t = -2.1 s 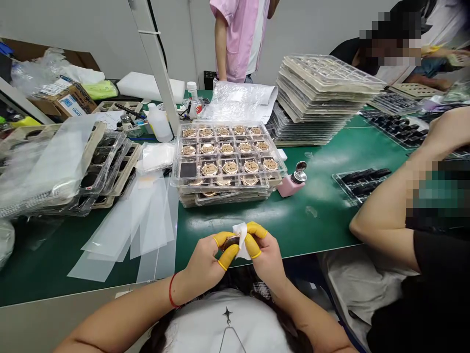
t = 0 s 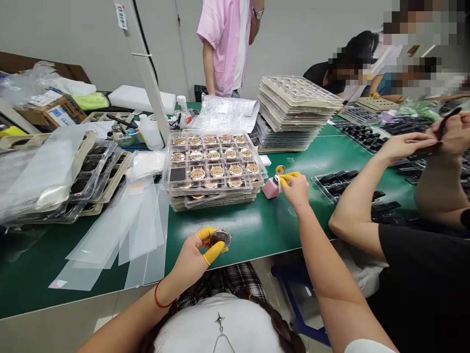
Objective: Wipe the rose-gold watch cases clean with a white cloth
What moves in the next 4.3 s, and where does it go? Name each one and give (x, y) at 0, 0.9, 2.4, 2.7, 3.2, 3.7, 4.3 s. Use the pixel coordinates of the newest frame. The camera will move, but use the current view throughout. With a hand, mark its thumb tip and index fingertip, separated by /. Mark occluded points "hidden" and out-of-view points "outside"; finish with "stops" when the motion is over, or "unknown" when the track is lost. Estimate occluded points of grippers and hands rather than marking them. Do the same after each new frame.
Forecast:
white cloth: (279, 181) (229, 251) (229, 234) (222, 187) (217, 160) (221, 162) (218, 169)
rose-gold watch case: (220, 238) (220, 247) (212, 229) (214, 195) (213, 170) (214, 172) (205, 166)
left hand: (226, 242)/(227, 240) (223, 250)/(225, 249) (217, 233)/(214, 226) (207, 186)/(207, 190) (214, 177)/(215, 175) (217, 173)/(214, 173) (207, 160)/(202, 169)
right hand: (283, 180)/(281, 178) (226, 245)/(221, 241) (224, 234)/(220, 230) (214, 185)/(210, 181) (212, 154)/(209, 157) (213, 157)/(212, 154) (210, 163)/(207, 160)

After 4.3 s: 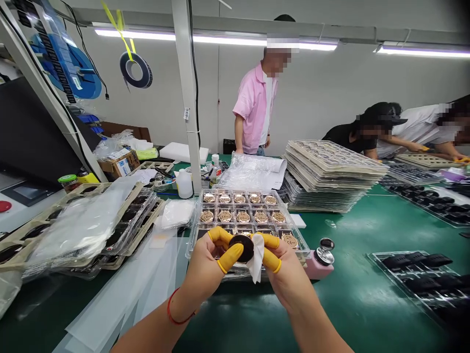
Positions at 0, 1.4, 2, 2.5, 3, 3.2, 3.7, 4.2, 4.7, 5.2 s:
white cloth: (257, 257) (256, 260) (255, 248) (300, 246) (343, 260) (325, 258) (328, 257) (253, 243) (279, 245) (262, 248)
rose-gold watch case: (241, 248) (243, 254) (242, 255) (201, 235) (204, 235) stops
rose-gold watch case: (225, 238) (225, 238) (225, 238) (225, 238) (225, 238) (225, 238) (224, 234) (243, 248) (249, 247) (250, 249)
left hand: (246, 244)/(236, 246) (229, 253)/(246, 266) (253, 266)/(257, 240) (201, 233)/(200, 220) (207, 245)/(208, 228) (209, 243)/(215, 231) (228, 240)/(228, 239) (254, 256)/(252, 258) (252, 252)/(257, 246) (250, 254)/(257, 260)
right hand: (249, 249)/(243, 240) (246, 260)/(242, 234) (241, 244)/(241, 248) (305, 238)/(294, 224) (338, 253)/(336, 252) (320, 254)/(320, 254) (322, 249)/(322, 250) (253, 242)/(246, 241) (274, 230)/(264, 229) (257, 233)/(250, 232)

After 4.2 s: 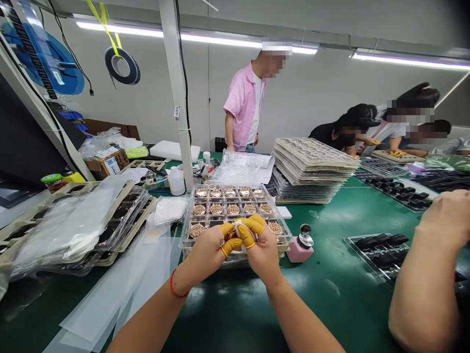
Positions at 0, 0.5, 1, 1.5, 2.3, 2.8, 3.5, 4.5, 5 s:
white cloth: (239, 228) (261, 228) (247, 232) (247, 231) (244, 242) (240, 251) (252, 273) (244, 268) (251, 277)
rose-gold watch case: (232, 235) (237, 233) (239, 235) (239, 237) (233, 233) (230, 242) (237, 259) (236, 256) (241, 265)
left hand: (241, 241)/(240, 243) (239, 236)/(243, 231) (238, 239)/(244, 244) (239, 239)/(244, 243) (237, 234)/(240, 229) (232, 234)/(241, 234) (239, 254)/(241, 254) (236, 248)/(243, 250) (239, 261)/(241, 260)
right hand: (240, 227)/(234, 227) (257, 216)/(249, 216) (243, 220)/(237, 220) (244, 221)/(239, 215) (244, 228)/(236, 224) (233, 242)/(235, 240) (246, 263)/(251, 262) (238, 263)/(246, 260) (245, 268)/(254, 268)

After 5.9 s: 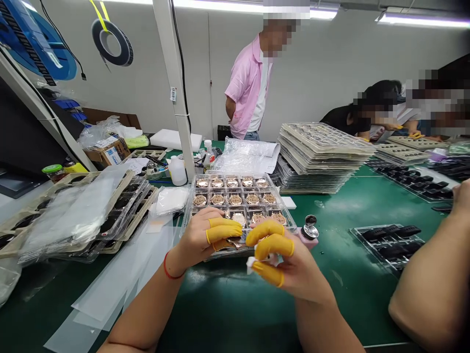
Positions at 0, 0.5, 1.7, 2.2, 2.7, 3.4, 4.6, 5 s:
white cloth: (258, 263) (249, 247) (238, 246) (240, 248) (239, 248) (258, 267) (279, 237) (250, 246)
rose-gold watch case: (234, 241) (242, 242) (232, 233) (233, 233) (234, 235) (243, 248) (241, 230) (237, 232)
left hand: (234, 245)/(240, 234) (239, 252)/(243, 235) (236, 230)/(240, 222) (243, 231)/(245, 225) (246, 232)/(248, 225) (251, 239)/(257, 241) (240, 231)/(244, 214) (242, 238)/(245, 232)
right hand: (250, 254)/(259, 259) (256, 251)/(246, 255) (243, 246)/(243, 250) (241, 242)/(246, 246) (242, 244)/(246, 248) (251, 256)/(262, 259) (274, 225)/(278, 225) (252, 238)/(245, 228)

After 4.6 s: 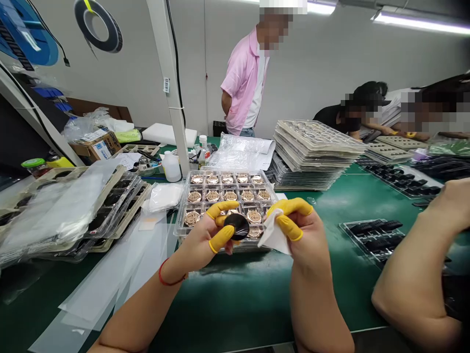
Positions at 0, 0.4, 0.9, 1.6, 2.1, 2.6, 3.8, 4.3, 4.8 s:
white cloth: (274, 233) (245, 243) (247, 233) (243, 233) (290, 231) (243, 248) (259, 224) (249, 253) (251, 230)
rose-gold watch case: (236, 227) (232, 229) (237, 231) (238, 232) (252, 242) (232, 230) (244, 254) (235, 249) (246, 266)
left hand: (235, 227)/(239, 210) (237, 234)/(240, 228) (234, 233)/(248, 232) (235, 229)/(241, 233) (245, 241)/(249, 237) (242, 236)/(240, 231) (255, 257)/(244, 265) (242, 248)/(238, 258) (251, 263)/(244, 279)
right hand: (269, 221)/(273, 222) (247, 234)/(241, 225) (240, 218)/(234, 222) (243, 216)/(238, 218) (282, 210)/(277, 209) (251, 231)/(243, 231) (255, 211)/(248, 211) (248, 239)/(235, 239) (246, 219)/(238, 221)

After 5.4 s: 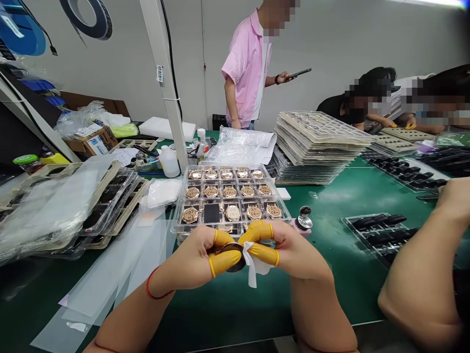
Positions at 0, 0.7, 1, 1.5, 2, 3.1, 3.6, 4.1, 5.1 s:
white cloth: (253, 262) (256, 234) (258, 236) (252, 244) (250, 252) (236, 230) (244, 229) (244, 229) (243, 232)
rose-gold watch case: (234, 257) (237, 254) (237, 254) (231, 244) (234, 238) (228, 234) (235, 230) (236, 227) (238, 217)
left hand: (241, 258)/(232, 272) (246, 253)/(243, 265) (245, 252)/(241, 266) (242, 245)/(239, 252) (227, 231)/(244, 226) (239, 238)/(242, 222) (244, 251)/(246, 213) (244, 248)/(246, 215) (238, 226)/(245, 220)
right hand: (245, 249)/(242, 254) (245, 219)/(244, 224) (249, 222)/(243, 227) (250, 230)/(245, 236) (239, 239)/(234, 222) (223, 229)/(228, 222) (238, 217)/(245, 236) (247, 214)/(246, 231) (246, 227)/(242, 222)

